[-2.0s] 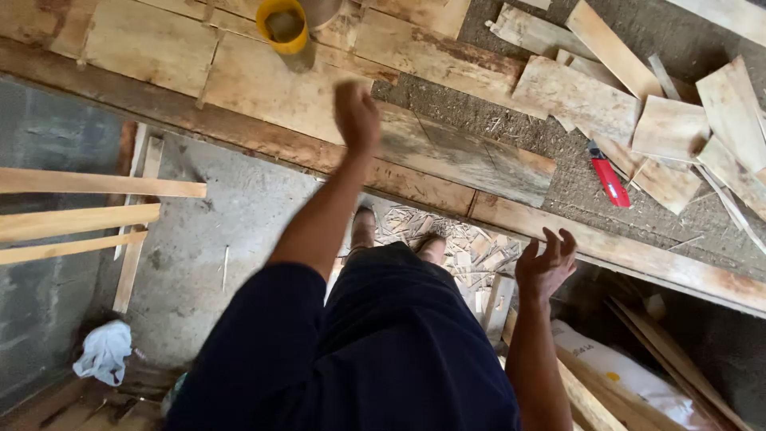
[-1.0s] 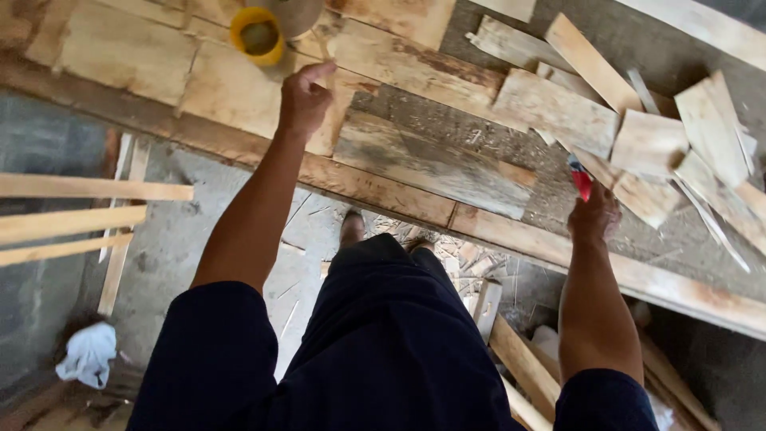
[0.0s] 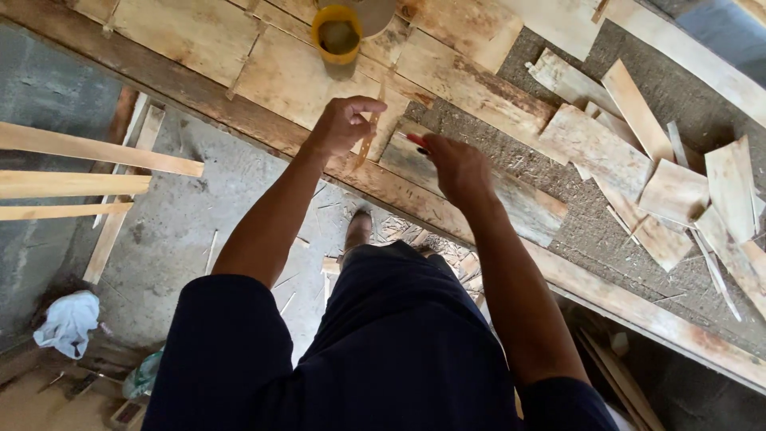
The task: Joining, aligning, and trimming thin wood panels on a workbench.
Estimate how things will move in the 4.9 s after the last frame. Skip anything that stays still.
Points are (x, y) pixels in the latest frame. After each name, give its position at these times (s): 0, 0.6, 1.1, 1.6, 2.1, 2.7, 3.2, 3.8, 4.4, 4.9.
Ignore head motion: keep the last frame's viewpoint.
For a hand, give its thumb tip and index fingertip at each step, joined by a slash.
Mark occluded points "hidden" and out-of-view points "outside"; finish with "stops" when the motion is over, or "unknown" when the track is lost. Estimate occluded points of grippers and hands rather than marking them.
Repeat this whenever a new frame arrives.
red utility knife: (418, 141) (376, 121) (453, 135) (515, 127) (520, 127) (516, 151) stops
strip of brown paper tape: (369, 134) (360, 132) (357, 151) (354, 170) (368, 142) (342, 90) (341, 66) (348, 74) (335, 60) (342, 68)
left hand: (371, 124)/(381, 106) (363, 125)/(375, 104) (349, 138)/(355, 81) (355, 152)/(351, 145) (357, 131)/(350, 132) (318, 77)/(311, 75) (337, 61)/(286, 62) (332, 56)/(291, 68) (329, 55)/(301, 64) (331, 56)/(302, 75)
right hand: (427, 151)/(425, 143) (392, 130)/(389, 125) (455, 146)/(462, 147) (515, 142)/(527, 130) (506, 143)/(531, 119) (367, 102)/(364, 106) (346, 67)/(353, 71) (359, 75)/(366, 75) (343, 60)/(351, 63) (352, 72)/(359, 73)

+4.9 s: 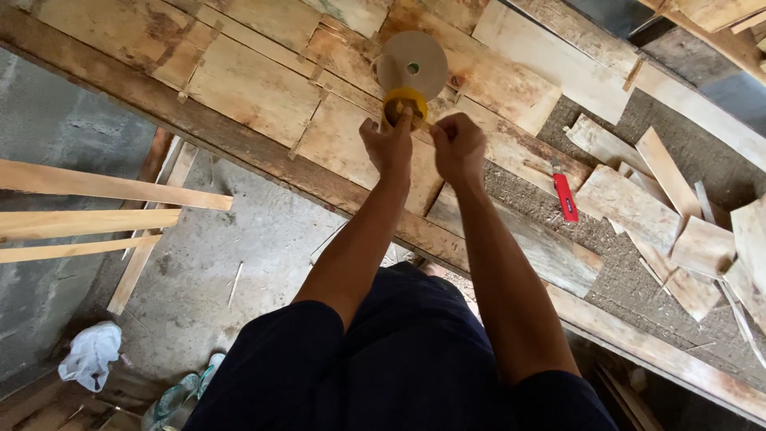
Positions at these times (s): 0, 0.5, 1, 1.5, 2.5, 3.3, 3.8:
strip of brown paper tape: (419, 121) (424, 111) (409, 113) (392, 110) (389, 111) (393, 106) (384, 114)
left hand: (409, 110)/(373, 122) (376, 109)/(362, 103) (396, 107)/(391, 101) (379, 107)/(365, 97) (372, 108)/(357, 102) (377, 109)/(361, 109) (367, 116)/(351, 112)
right hand: (434, 127)/(439, 128) (453, 122)/(458, 124) (439, 118)/(453, 94) (400, 156)/(398, 107) (412, 152)/(401, 104) (411, 144)/(396, 110) (416, 144)/(403, 108)

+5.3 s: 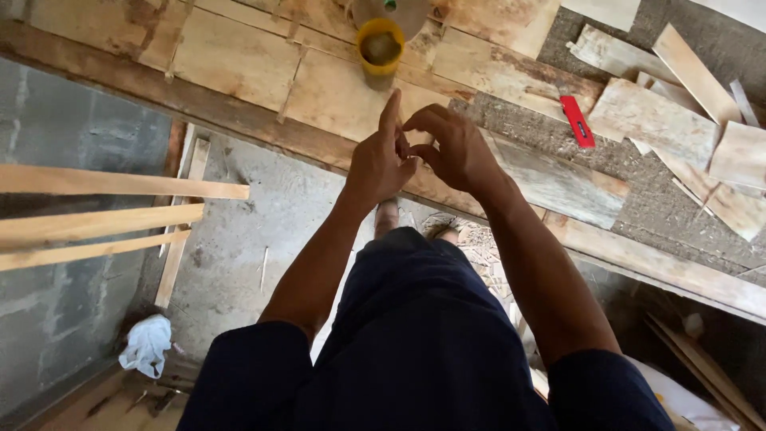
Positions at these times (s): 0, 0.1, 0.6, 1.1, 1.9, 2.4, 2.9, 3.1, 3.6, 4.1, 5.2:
strip of brown paper tape: (403, 151) (414, 155) (435, 193) (413, 225) (402, 219) (417, 176) stops
left hand: (413, 158)/(392, 87) (419, 168)/(400, 99) (439, 200)/(416, 143) (424, 204)/(418, 199) (410, 193)/(409, 196) (414, 177)/(417, 178) (418, 172)/(418, 180) (418, 171)/(418, 179) (414, 174)/(413, 189) (409, 173)/(409, 181) (405, 173)/(407, 184)
right hand: (411, 148)/(407, 128) (421, 158)/(416, 148) (440, 192)/(436, 178) (427, 204)/(428, 190) (440, 171)/(430, 165) (424, 168)/(421, 167) (423, 169)/(422, 169) (424, 166)/(423, 165) (428, 166)/(423, 165) (427, 167)/(427, 165) (419, 159)/(430, 157)

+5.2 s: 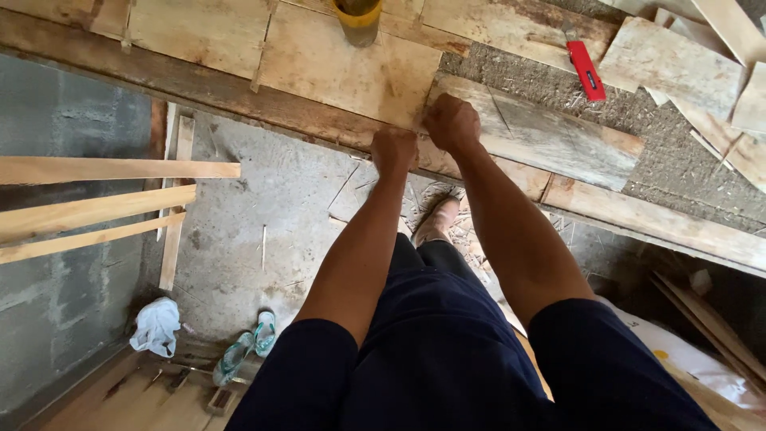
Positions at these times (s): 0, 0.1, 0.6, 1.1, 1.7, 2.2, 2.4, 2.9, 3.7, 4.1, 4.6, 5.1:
red utility knife: (585, 68) (585, 68) (585, 68) (585, 68) (585, 68) (585, 68) (585, 68) (585, 68) (585, 68) (582, 48) (553, 77) (443, 130)
left hand: (409, 133)/(412, 146) (409, 131)/(412, 143) (397, 121)/(396, 124) (399, 121)/(398, 127) (400, 119)/(403, 134) (407, 133)/(409, 149) (412, 125)/(409, 148) (402, 125)/(407, 139) (404, 132)/(405, 147) (409, 143)/(409, 140) (409, 133)/(406, 138) (403, 137)/(404, 142)
right hand: (424, 116)/(436, 114) (423, 119)/(436, 115) (422, 122)/(437, 110) (426, 120)/(438, 107) (419, 130)/(432, 110) (425, 127)/(430, 112) (418, 127)/(432, 116) (420, 117)/(431, 111) (521, 88)/(532, 69) (578, 67)/(593, 53) (546, 77)/(536, 80) (448, 141)/(438, 119)

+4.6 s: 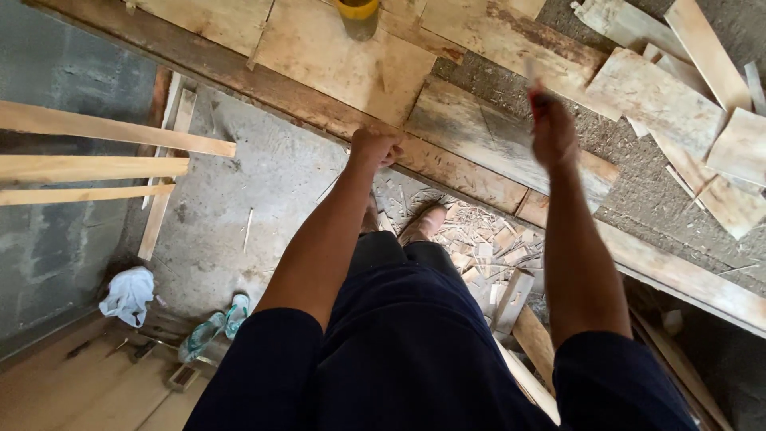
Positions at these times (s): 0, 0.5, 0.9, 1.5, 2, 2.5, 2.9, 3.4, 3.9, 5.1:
red utility knife: (537, 101) (422, 137) (414, 136) (413, 132) (412, 134) (416, 135) (416, 136) (429, 132) (404, 138) (683, 221)
strip of brown paper tape: (399, 144) (397, 142) (397, 143) (398, 143) (396, 145) (396, 143) (396, 143) (380, 145) (334, 178) (514, 215)
left hand: (401, 137)/(397, 141) (395, 140)/(395, 145) (394, 136)/(394, 141) (398, 135)/(393, 142) (399, 132)/(393, 139) (396, 135)/(398, 135) (396, 134)/(398, 140) (381, 133)/(380, 145) (331, 179)/(335, 177) (513, 200)/(522, 195)
right hand: (536, 99)/(527, 100) (432, 149)/(425, 127) (432, 147)/(425, 130) (433, 146)/(425, 130) (430, 147)/(421, 128) (430, 141)/(424, 131) (429, 142)/(420, 132) (431, 151)/(444, 132) (402, 152)/(418, 136) (665, 220)/(679, 218)

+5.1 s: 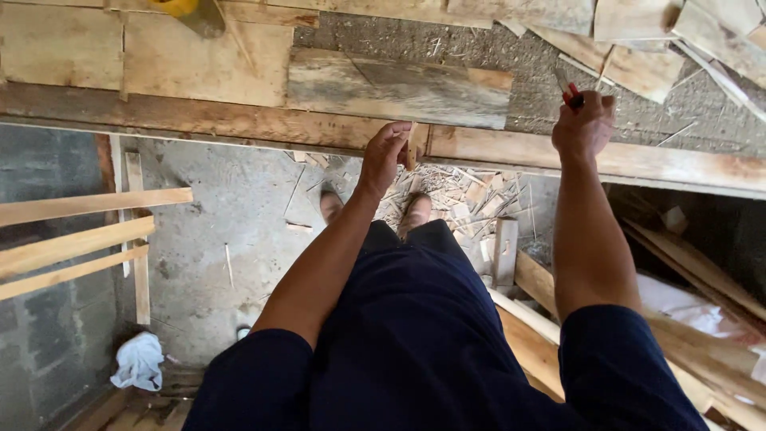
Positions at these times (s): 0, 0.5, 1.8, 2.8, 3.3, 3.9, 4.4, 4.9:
red utility knife: (572, 96) (576, 78) (585, 96) stops
strip of brown paper tape: (410, 148) (413, 152) (443, 147) (436, 126) stops
left hand: (401, 134)/(412, 127) (408, 138)/(411, 128) (442, 145)/(447, 132) (433, 138)/(427, 138) (428, 138)/(424, 140) stops
right hand: (565, 105)/(576, 97) (566, 94)/(582, 81) (449, 131)/(453, 129) (440, 110)/(445, 107) (439, 107)/(442, 109) (439, 110)/(440, 108) stops

